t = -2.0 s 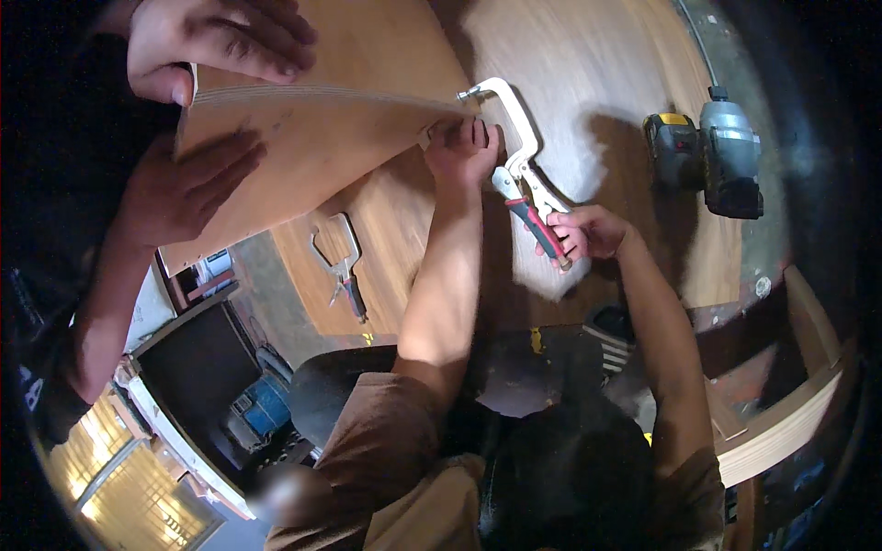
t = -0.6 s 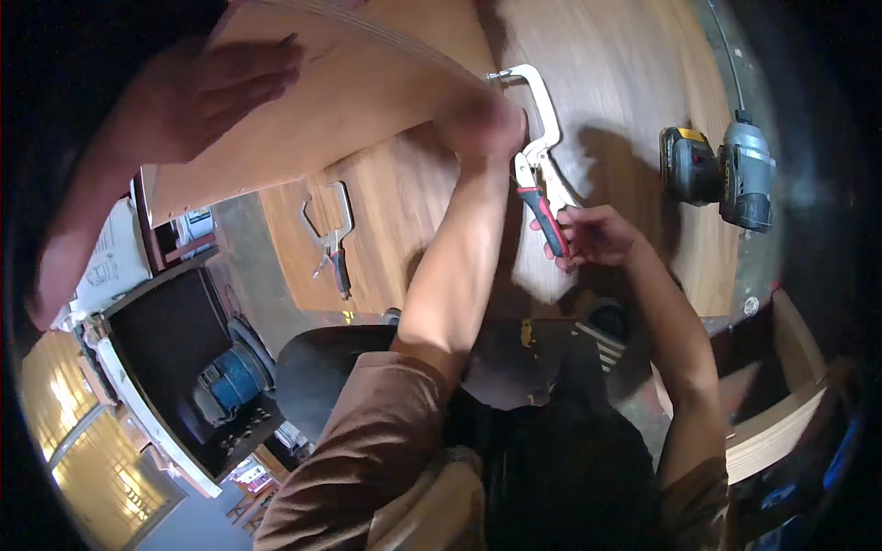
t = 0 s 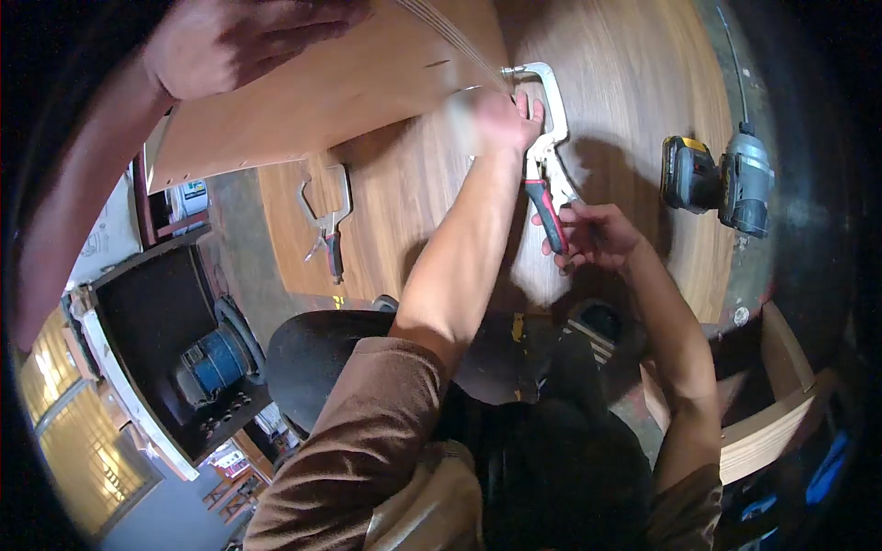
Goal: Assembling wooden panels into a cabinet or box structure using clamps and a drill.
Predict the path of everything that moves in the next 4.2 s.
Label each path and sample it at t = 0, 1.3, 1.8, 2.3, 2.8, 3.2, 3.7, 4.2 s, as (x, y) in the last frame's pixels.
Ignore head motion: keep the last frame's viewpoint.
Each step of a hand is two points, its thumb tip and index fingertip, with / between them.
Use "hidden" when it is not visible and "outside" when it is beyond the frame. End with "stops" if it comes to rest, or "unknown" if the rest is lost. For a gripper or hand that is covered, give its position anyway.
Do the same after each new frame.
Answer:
left hand: (481, 96)/(497, 87) (572, 178)/(596, 183) (575, 172)/(582, 180) (569, 181)/(587, 178) (572, 182)/(587, 178) (568, 181)/(581, 177) stops
right hand: (574, 196)/(538, 218) (579, 186)/(551, 214) (596, 177)/(588, 212) (589, 187)/(606, 185) outside outside outside outside

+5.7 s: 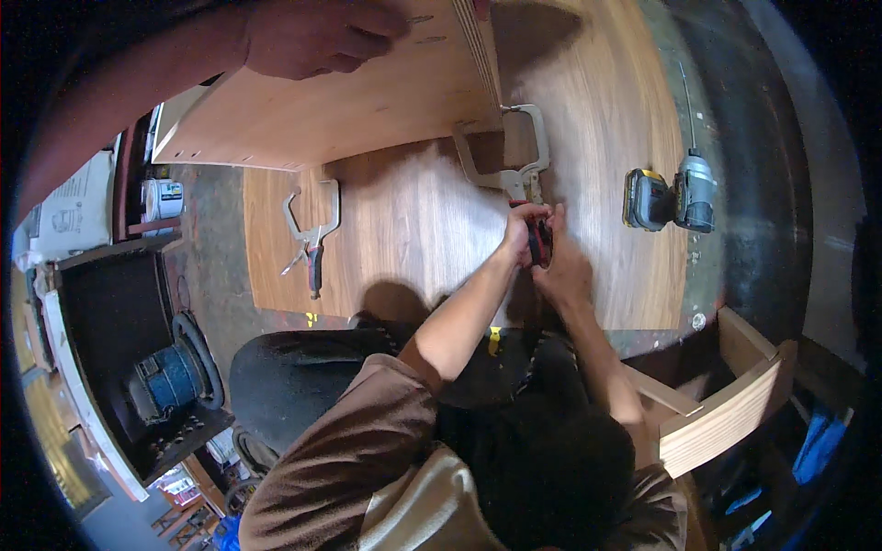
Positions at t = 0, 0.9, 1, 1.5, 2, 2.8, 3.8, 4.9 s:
left hand: (538, 202)/(547, 207) (513, 176)/(539, 193) (512, 177)/(537, 194) (524, 184)/(537, 199) stops
right hand: (537, 260)/(565, 202) (562, 133)/(522, 139) (554, 129)/(515, 137) (543, 123)/(501, 135) (542, 126)/(499, 134) (535, 127)/(501, 133) (512, 125)/(499, 128) (498, 136)/(506, 121)

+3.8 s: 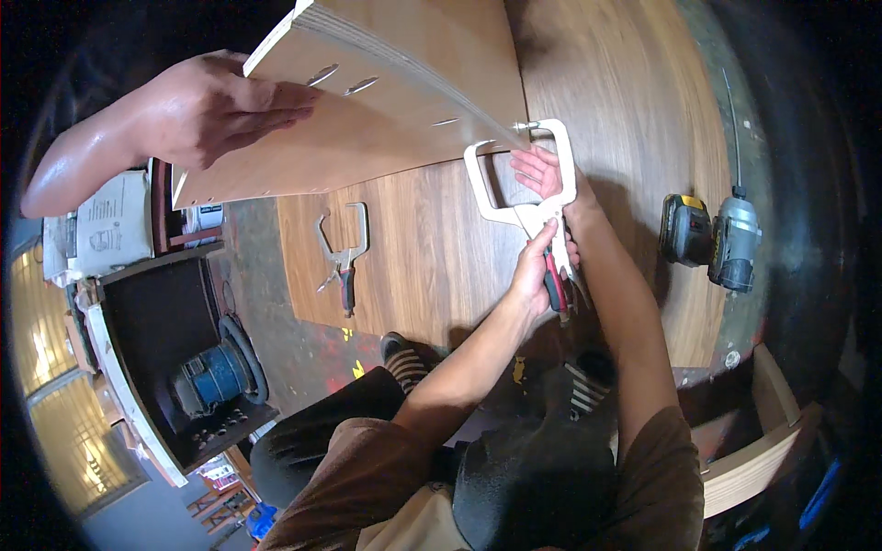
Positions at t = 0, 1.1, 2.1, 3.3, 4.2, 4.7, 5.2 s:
locking C-clamp with red and black handle: (535, 216) (538, 219) (546, 209) (560, 204) (559, 209) stops
left hand: (549, 215)/(565, 231) (549, 216)/(566, 231) (553, 219)/(565, 234) (572, 223)/(574, 244) (573, 218)/(586, 218) (569, 204)/(586, 205) (565, 205)/(583, 210)
right hand: (538, 143)/(525, 143) (524, 154)/(533, 135) (584, 258)/(575, 272) (601, 227)/(596, 257) (576, 291)/(601, 212) (565, 282)/(585, 216) (562, 281)/(578, 218)

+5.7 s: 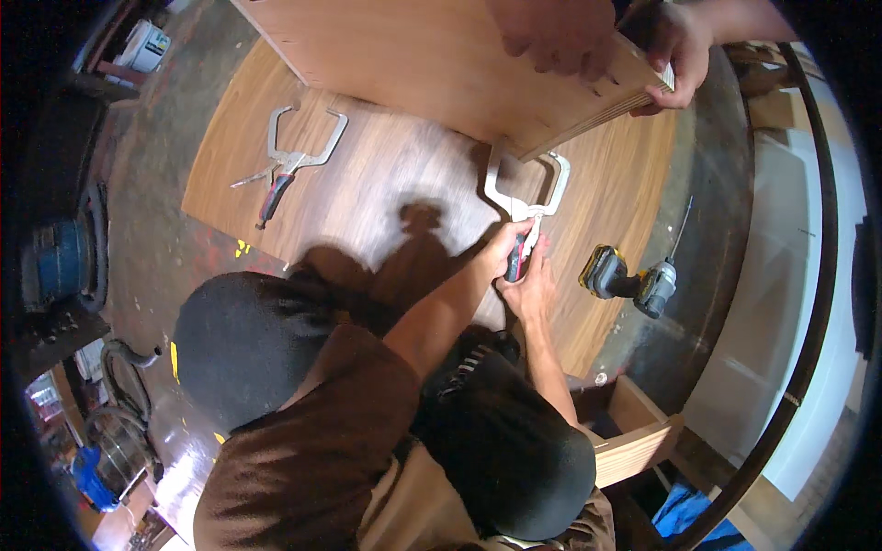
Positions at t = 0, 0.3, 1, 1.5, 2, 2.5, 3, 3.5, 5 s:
locking C-clamp with red and black handle: (522, 212) (518, 209) (527, 218) (515, 201) (524, 208) (544, 213) (526, 203) (532, 207) (515, 208)
left hand: (532, 214)/(541, 226) (526, 212)/(538, 225) (495, 199)/(490, 206) (528, 175)/(515, 160) (525, 147)/(526, 143) (542, 165)/(532, 157) (523, 155)/(529, 154) (539, 164)/(525, 151) (506, 143)/(510, 152)

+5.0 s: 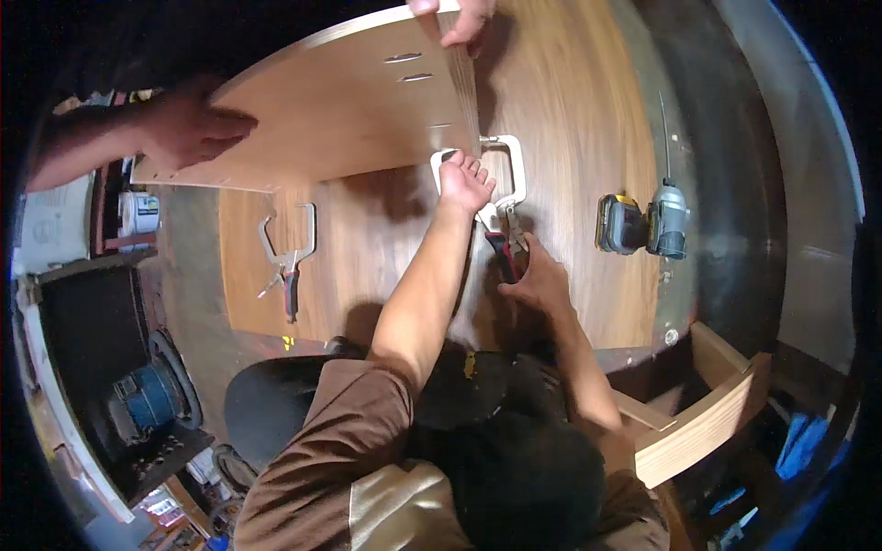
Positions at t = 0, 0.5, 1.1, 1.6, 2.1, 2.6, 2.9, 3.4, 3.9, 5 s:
locking C-clamp with red and black handle: (493, 211) (486, 218) (492, 219) (493, 213) (496, 212) (504, 215) (511, 214) (520, 206) (517, 209) (509, 211)
locking C-clamp with red and black handle: (288, 262) (288, 262) (288, 262) (288, 262) (288, 262) (288, 262) (288, 262) (293, 259) (309, 273) (329, 274)
left hand: (459, 152)/(475, 156) (498, 224)/(506, 236) (501, 228)/(507, 248) (504, 227)/(492, 240) (507, 225)/(496, 236) (466, 286)/(459, 274) (321, 319)/(314, 308) (301, 299)/(284, 287) (322, 320)/(311, 304) (277, 245)/(273, 234)
right hand: (506, 285)/(530, 232) (517, 261)/(524, 230) (524, 251)/(508, 265) (522, 247)/(512, 262) (525, 244)/(508, 257) (529, 242)/(500, 258) (533, 240)/(502, 254) (540, 234)/(524, 249) (536, 239)/(520, 253) (524, 249)/(521, 251)

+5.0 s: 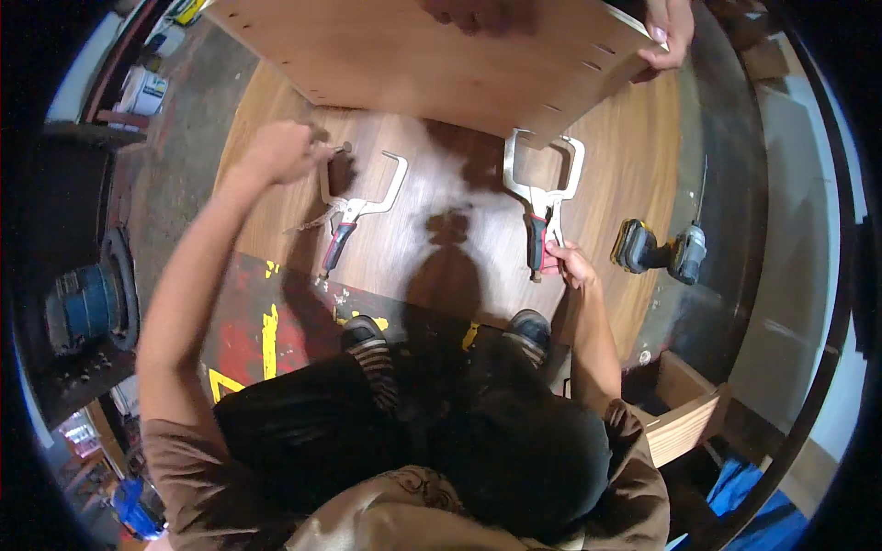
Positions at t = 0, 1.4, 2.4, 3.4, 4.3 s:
locking C-clamp with red and black handle: (543, 201) (532, 200) (534, 204) (536, 199) (522, 238)
left hand: (322, 150)/(316, 139) (326, 175)/(321, 170) (319, 168)/(316, 164) (304, 175)/(298, 173) (321, 119)/(320, 118)
right hand: (547, 240)/(542, 241) (540, 238)/(537, 237) (558, 233)/(562, 223) (567, 228)/(570, 218) (557, 246)/(551, 236)

